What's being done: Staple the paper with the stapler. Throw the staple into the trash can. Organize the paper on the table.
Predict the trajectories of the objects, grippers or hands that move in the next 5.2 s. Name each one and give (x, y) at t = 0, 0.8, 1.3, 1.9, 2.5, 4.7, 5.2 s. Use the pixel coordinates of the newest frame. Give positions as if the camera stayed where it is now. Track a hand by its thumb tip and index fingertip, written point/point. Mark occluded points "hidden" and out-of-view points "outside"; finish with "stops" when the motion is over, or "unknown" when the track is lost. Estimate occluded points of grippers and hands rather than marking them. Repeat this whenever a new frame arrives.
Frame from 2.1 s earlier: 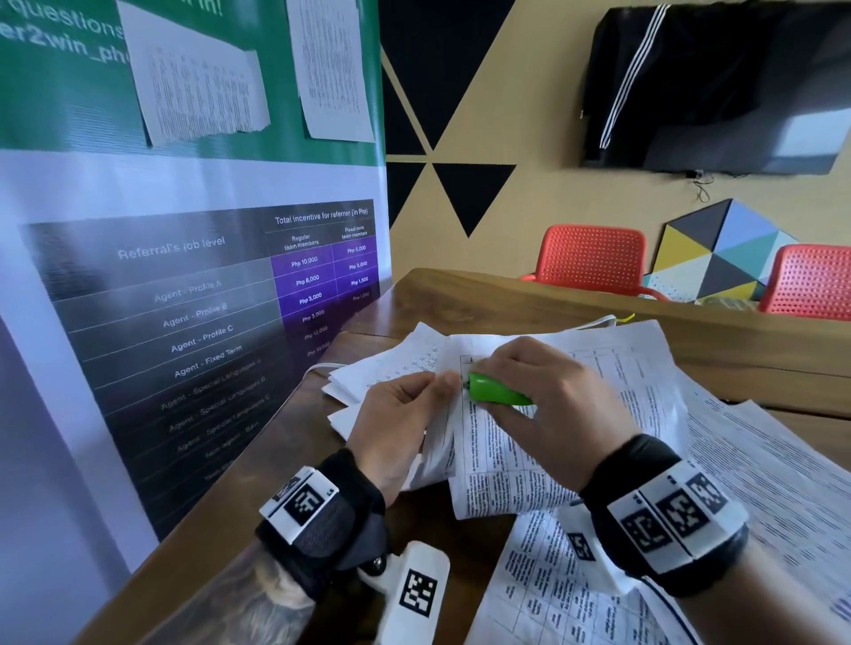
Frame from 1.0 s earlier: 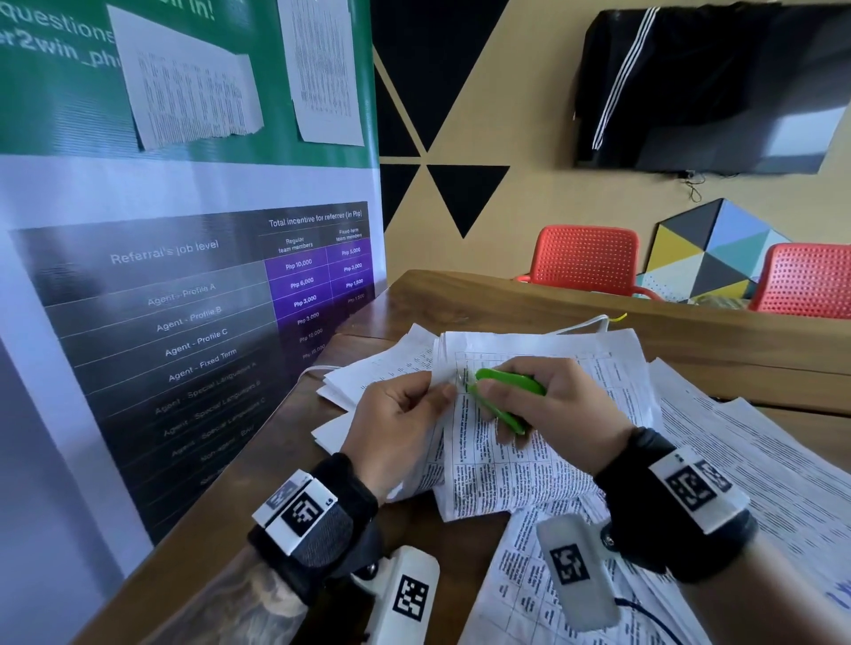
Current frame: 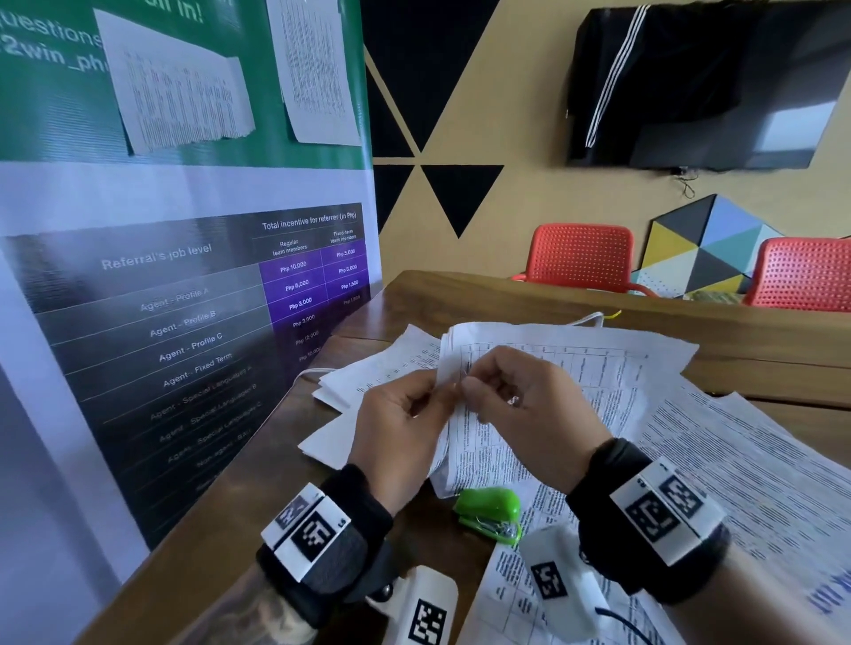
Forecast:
set of sheets printed with tables: (558, 399) (565, 401) (548, 390) (540, 378) (536, 372) (457, 419) (469, 434)
tiny metal staple: (460, 383) (461, 384) (462, 385) (472, 369) hidden hidden hidden
left hand: (461, 381)/(467, 412) (463, 391)/(470, 383) (460, 386)/(461, 385) (454, 384)/(462, 382) (441, 385)/(461, 379) outside outside
right hand: (462, 384)/(471, 395) (480, 392)/(500, 409) (469, 398)/(484, 407) (479, 387)/(483, 395) (475, 389)/(480, 396) (529, 521)/(537, 482) (525, 545)/(521, 472)

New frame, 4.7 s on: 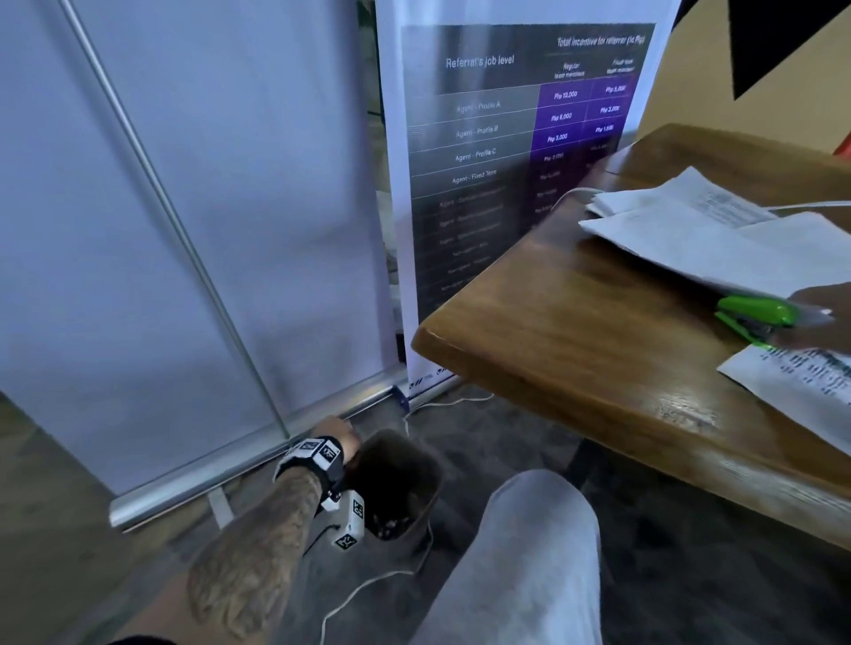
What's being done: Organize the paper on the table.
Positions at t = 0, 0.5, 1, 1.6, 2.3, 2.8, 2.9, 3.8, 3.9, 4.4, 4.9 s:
set of sheets printed with tables: (738, 250) (769, 251) outside (807, 148) outside outside outside outside outside (827, 221) (810, 226)
left hand: (353, 441)/(349, 444) (426, 187)/(415, 213) (817, 260)/(841, 203) (747, 141)/(722, 159) outside/(814, 217) outside (839, 29)/(819, 49) (767, 48)/(634, 17) (728, 106)/(672, 122) (645, 195)/(656, 176) (628, 186)/(636, 167)
right hand: (785, 346)/(799, 329) (792, 345)/(806, 300) outside outside outside outside outside outside outside outside outside

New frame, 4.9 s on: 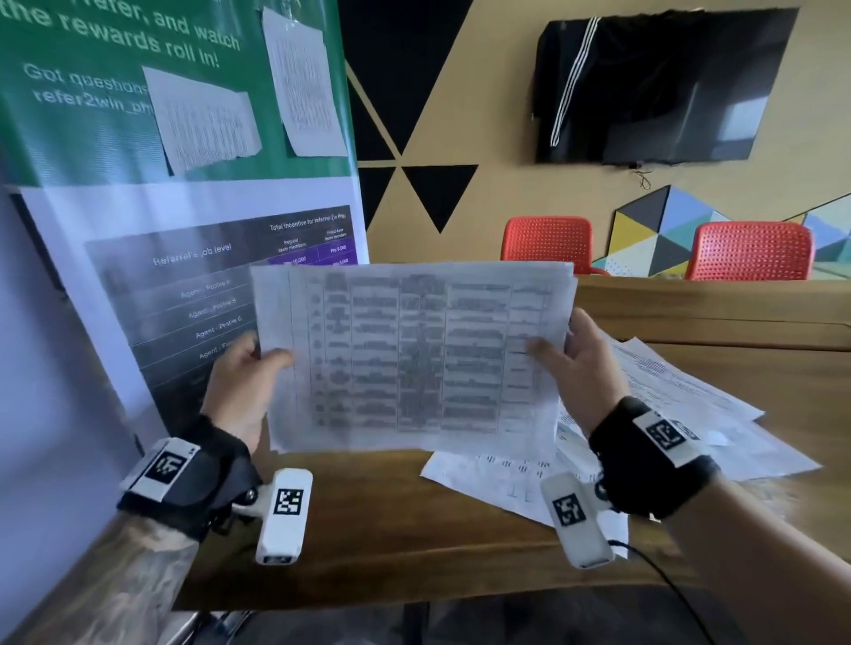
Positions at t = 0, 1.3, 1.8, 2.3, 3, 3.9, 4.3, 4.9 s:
small green stapler: (441, 418) (441, 418) (441, 418) (441, 418) (429, 359) (432, 366) (432, 359) (488, 343)
set of sheets printed with tables: (416, 359) (410, 356) (398, 256) (320, 255) (304, 267) (339, 253) (343, 269) (380, 298)
left hand: (297, 358)/(298, 343) (292, 391)/(306, 367) (381, 311)/(394, 330) (353, 296)/(353, 310) (343, 306)/(346, 321) (363, 303)/(359, 313) (369, 306)/(368, 324) (394, 333)/(389, 344)
right hand: (532, 342)/(535, 319) (493, 391)/(490, 373) (455, 319)/(458, 310) (476, 396)/(416, 396) (418, 363)/(417, 359) (419, 349)/(414, 364) (414, 341)/(419, 360) (472, 345)/(480, 338)

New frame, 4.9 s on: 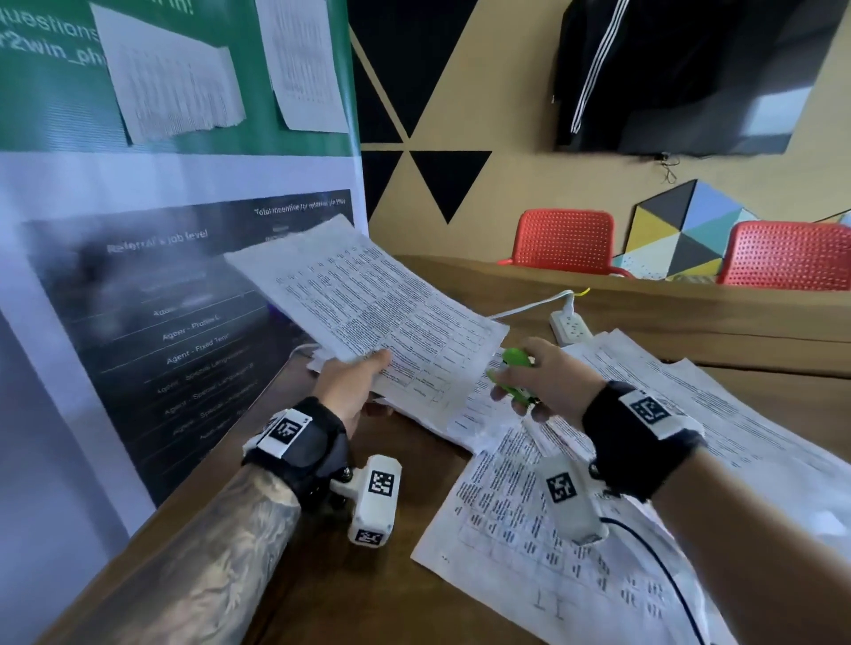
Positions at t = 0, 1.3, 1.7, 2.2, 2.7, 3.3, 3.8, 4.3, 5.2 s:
small green stapler: (516, 374) (807, 396) (806, 278) outside (755, 364) (668, 373) (705, 368) (697, 345) (479, 376)
set of sheets printed with tables: (375, 317) (414, 392) stops
set of printed sheets with blue lettering: (691, 406) (626, 439) (637, 375) (537, 364) (520, 398) (472, 426) (492, 302) (459, 354) (494, 417)
left hand: (394, 351)/(387, 363) (610, 436)/(550, 424) (669, 422)/(657, 394) (447, 364)/(450, 375) (434, 421)/(435, 414) (381, 418)/(395, 427) (286, 333)/(403, 339) (461, 353)/(464, 364) (443, 397)/(443, 411)
right hand: (494, 373)/(504, 364) (760, 427)/(787, 432) (716, 300)/(728, 295) (845, 325)/outside (680, 385)/(679, 368) (609, 393)/(620, 379) (632, 364)/(641, 362) (633, 343)/(644, 333) (452, 397)/(470, 367)

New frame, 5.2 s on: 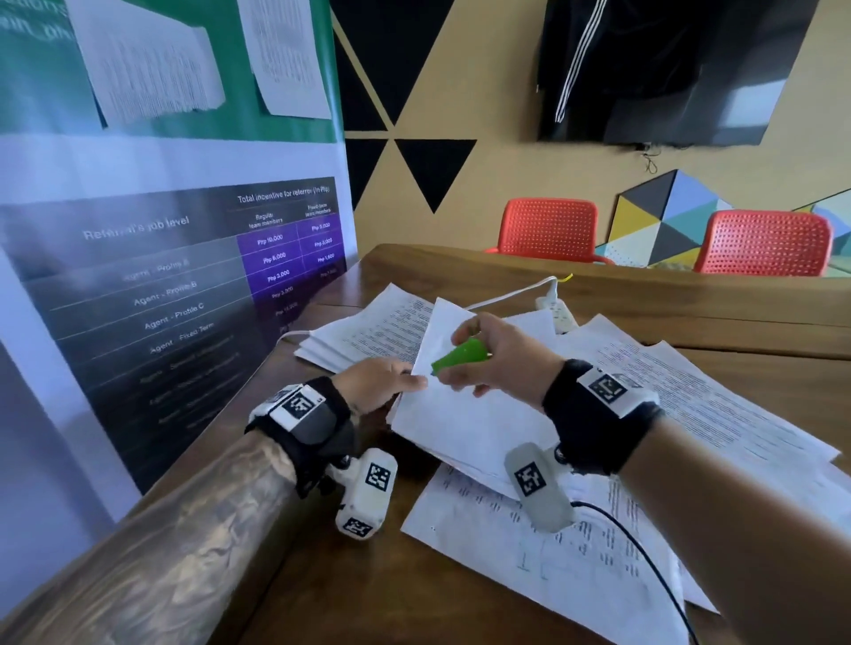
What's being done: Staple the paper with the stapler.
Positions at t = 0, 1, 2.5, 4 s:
small green stapler: (463, 355) (459, 373) (459, 373) (474, 345)
left hand: (429, 379)/(429, 393) (421, 375)/(428, 378) (418, 362)/(427, 373) (428, 371)/(438, 374)
right hand: (437, 377)/(454, 348) (439, 388)/(444, 375) (434, 371)/(448, 381) (452, 361)/(457, 351)

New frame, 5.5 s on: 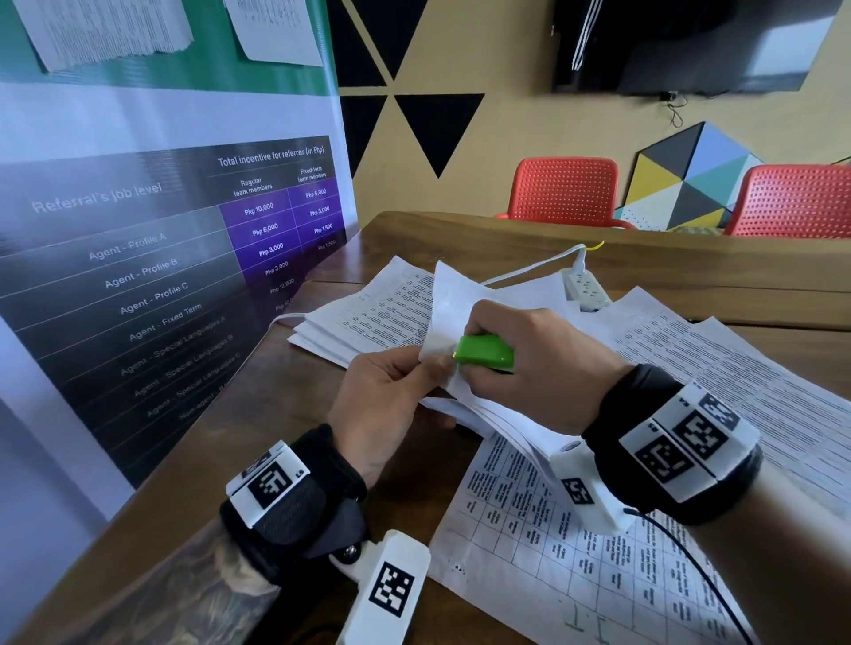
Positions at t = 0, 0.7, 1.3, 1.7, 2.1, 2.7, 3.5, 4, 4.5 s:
small green stapler: (484, 352) (486, 346) (482, 348) (481, 348) (469, 372) (510, 341) (510, 339) (478, 335) (473, 327)
set of printed sheets with blue lettering: (512, 359) (487, 336) (470, 331) (475, 332) (471, 334) (444, 325) (399, 346) (409, 370) (409, 364)
left hand: (449, 356)/(467, 367) (445, 351)/(461, 364) (445, 350)/(464, 357) (440, 348)/(461, 362) (427, 347)/(441, 368) (375, 311)/(400, 323) (386, 300)/(387, 315) (419, 311)/(429, 310) (417, 306)/(430, 301)
right hand: (465, 367)/(474, 350) (461, 360)/(472, 340) (464, 365)/(461, 341) (461, 365)/(458, 339) (456, 397)/(435, 356) (497, 359)/(475, 339) (492, 352)/(464, 330) (443, 353)/(444, 317) (460, 343)/(461, 311)

